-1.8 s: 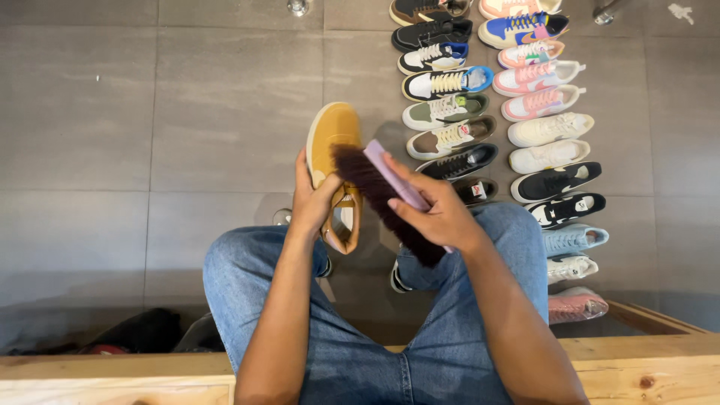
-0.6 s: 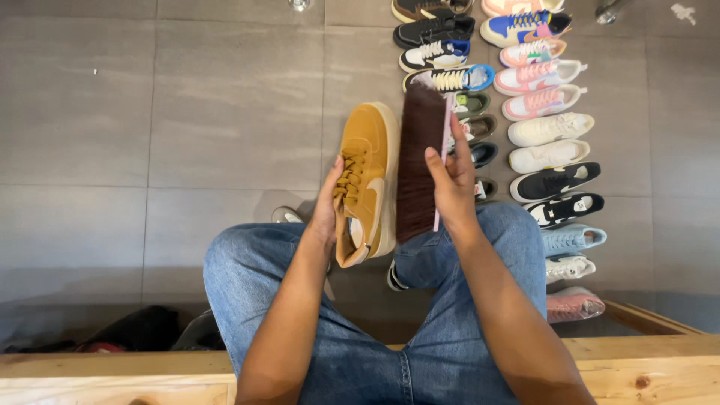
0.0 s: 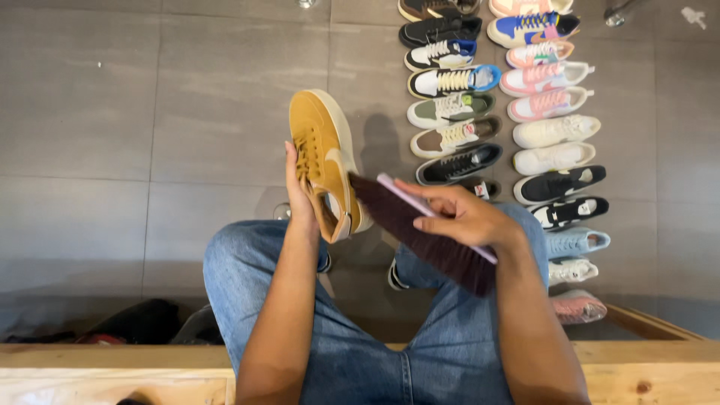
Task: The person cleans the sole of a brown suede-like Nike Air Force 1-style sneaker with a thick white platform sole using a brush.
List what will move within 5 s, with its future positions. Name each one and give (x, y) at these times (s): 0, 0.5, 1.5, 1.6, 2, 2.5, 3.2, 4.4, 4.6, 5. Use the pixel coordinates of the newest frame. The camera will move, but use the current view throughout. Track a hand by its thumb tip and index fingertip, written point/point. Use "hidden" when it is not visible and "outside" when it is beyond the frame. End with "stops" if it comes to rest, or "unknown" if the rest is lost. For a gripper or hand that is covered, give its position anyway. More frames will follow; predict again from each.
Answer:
mustard suede Nike platform sneaker: (327, 166) (380, 197) (361, 197) (355, 199) (349, 176) (345, 173) (335, 160) (331, 154) (326, 152) (291, 151)
lilac brush with dark bristles: (425, 231) (441, 137) (416, 173) (413, 197) (404, 175) (403, 173) (438, 138) (416, 167) (389, 209) (404, 237)
left hand: (292, 148)/(322, 142) (366, 175)/(368, 174) (364, 173)/(355, 170) (359, 173)/(347, 161) (313, 155)/(336, 160) (314, 154)/(365, 149) (325, 152)/(303, 130) (317, 168)/(299, 129) (314, 172)/(289, 134) (280, 154)/(247, 154)
right hand: (420, 230)/(400, 190) (449, 134)/(475, 102) (421, 179)/(426, 129) (417, 211)/(412, 154) (410, 183)/(418, 131) (413, 187)/(416, 131) (430, 165)/(443, 138) (427, 157)/(428, 168) (388, 198)/(396, 203) (392, 217)/(392, 211)

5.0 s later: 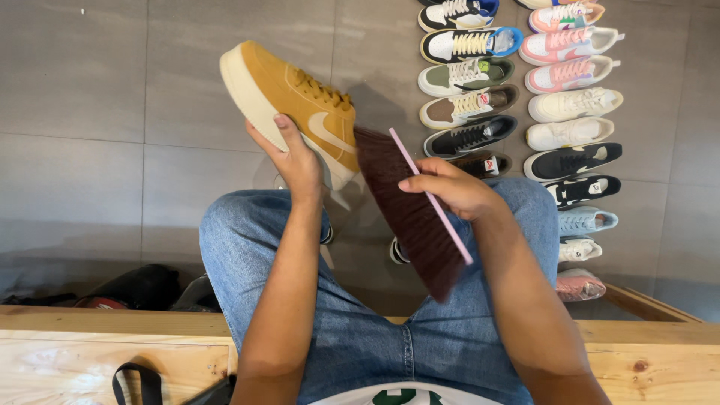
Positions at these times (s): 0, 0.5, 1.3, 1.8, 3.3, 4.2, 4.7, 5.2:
mustard suede Nike platform sneaker: (296, 115) (313, 127) (347, 150) (372, 168) (334, 118) (343, 104) (342, 97) (351, 104)
lilac brush with dark bristles: (414, 211) (431, 129) (392, 144) (443, 112) (391, 132) (426, 105) (479, 105) (496, 168)
left hand: (284, 118)/(248, 117) (284, 101)/(274, 109) (329, 109)/(325, 123) (383, 129)/(367, 124) (349, 123)/(320, 132) (312, 116)/(302, 129) (291, 116)/(304, 108) (282, 124)/(311, 106)
right hand: (403, 191)/(402, 185) (429, 138)/(442, 137) (406, 158)/(415, 133) (442, 120)/(465, 98) (400, 155)/(412, 125) (432, 131)/(451, 94) (479, 126)/(481, 106) (500, 137)/(437, 102)

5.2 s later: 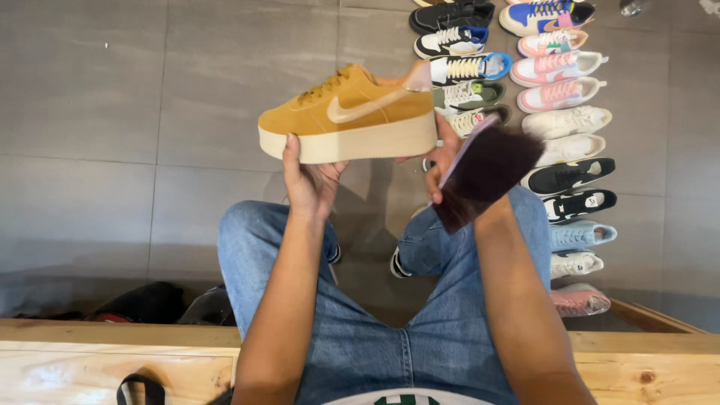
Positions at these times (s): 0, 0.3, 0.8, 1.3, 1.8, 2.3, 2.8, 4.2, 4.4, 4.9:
mustard suede Nike platform sneaker: (350, 117) (374, 136) (426, 125) hidden hidden hidden hidden hidden hidden hidden
lilac brush with dark bristles: (486, 174) (507, 198) (558, 193) hidden hidden hidden hidden hidden hidden hidden
left hand: (287, 136)/(313, 120) (280, 158)/(310, 128) (328, 137)/(353, 114) unknown
right hand: (488, 145)/(429, 115) (465, 162)/(430, 154) (525, 149)/(491, 193) unknown

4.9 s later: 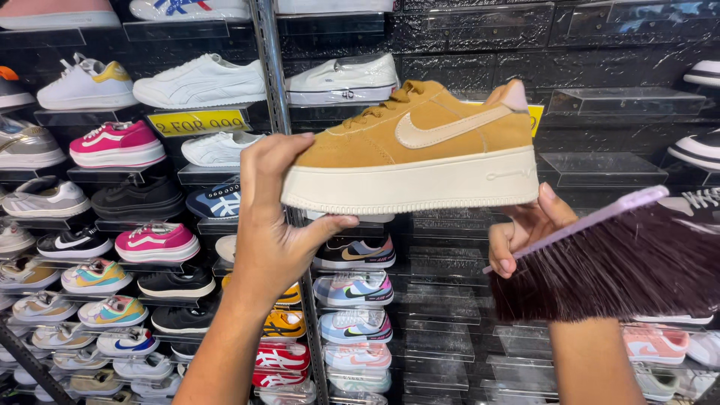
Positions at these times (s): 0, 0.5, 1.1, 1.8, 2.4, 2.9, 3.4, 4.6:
mustard suede Nike platform sneaker: (411, 152) (428, 156) (372, 134) (335, 178) (343, 35) outside outside outside
lilac brush with dark bristles: (605, 261) (604, 260) (522, 235) (438, 257) (480, 139) outside outside outside
left hand: (355, 227)/(309, 148) (372, 227)/(328, 145) (318, 188)/(281, 120) (290, 235)/(260, 173) (290, 86)/(253, 9) outside outside outside
right hand: (545, 198)/(497, 187) (552, 198)/(505, 199) (492, 176)/(446, 174) (431, 213)/(397, 219) (458, 74)/(448, 77) outside outside outside

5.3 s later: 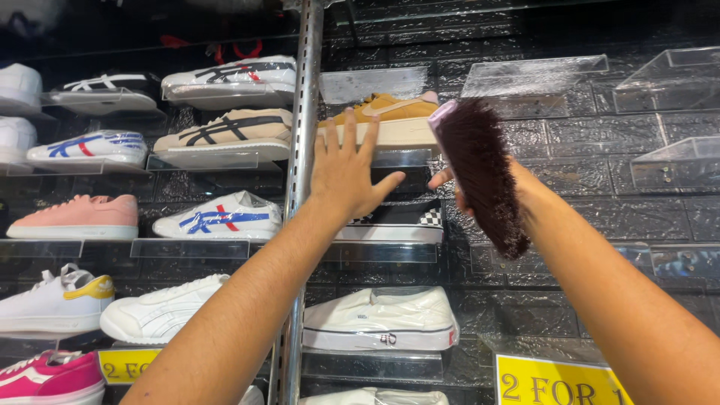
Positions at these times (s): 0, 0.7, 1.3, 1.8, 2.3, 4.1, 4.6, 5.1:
mustard suede Nike platform sneaker: (382, 124) (378, 128) (376, 131) (376, 132) (372, 134) hidden hidden hidden
lilac brush with dark bristles: (480, 174) (486, 165) (481, 168) (486, 171) (577, 131) hidden hidden hidden
left hand: (405, 180)/(377, 125) (404, 191)/(375, 145) (402, 192)/(371, 146) (398, 196)/(367, 147) (360, 144)/(340, 91) unknown
right hand: (466, 162)/(440, 160) (498, 153)/(433, 143) (487, 160)/(424, 146) (492, 159)/(425, 147) (522, 99)/(474, 124) unknown

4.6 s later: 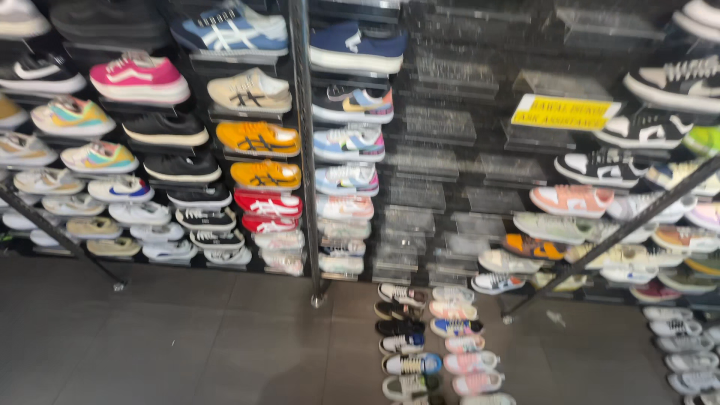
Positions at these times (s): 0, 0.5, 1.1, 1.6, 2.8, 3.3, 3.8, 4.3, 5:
light tan sneaker with cream sole: hidden hidden outside outside outside outside outside outside (319, 397)

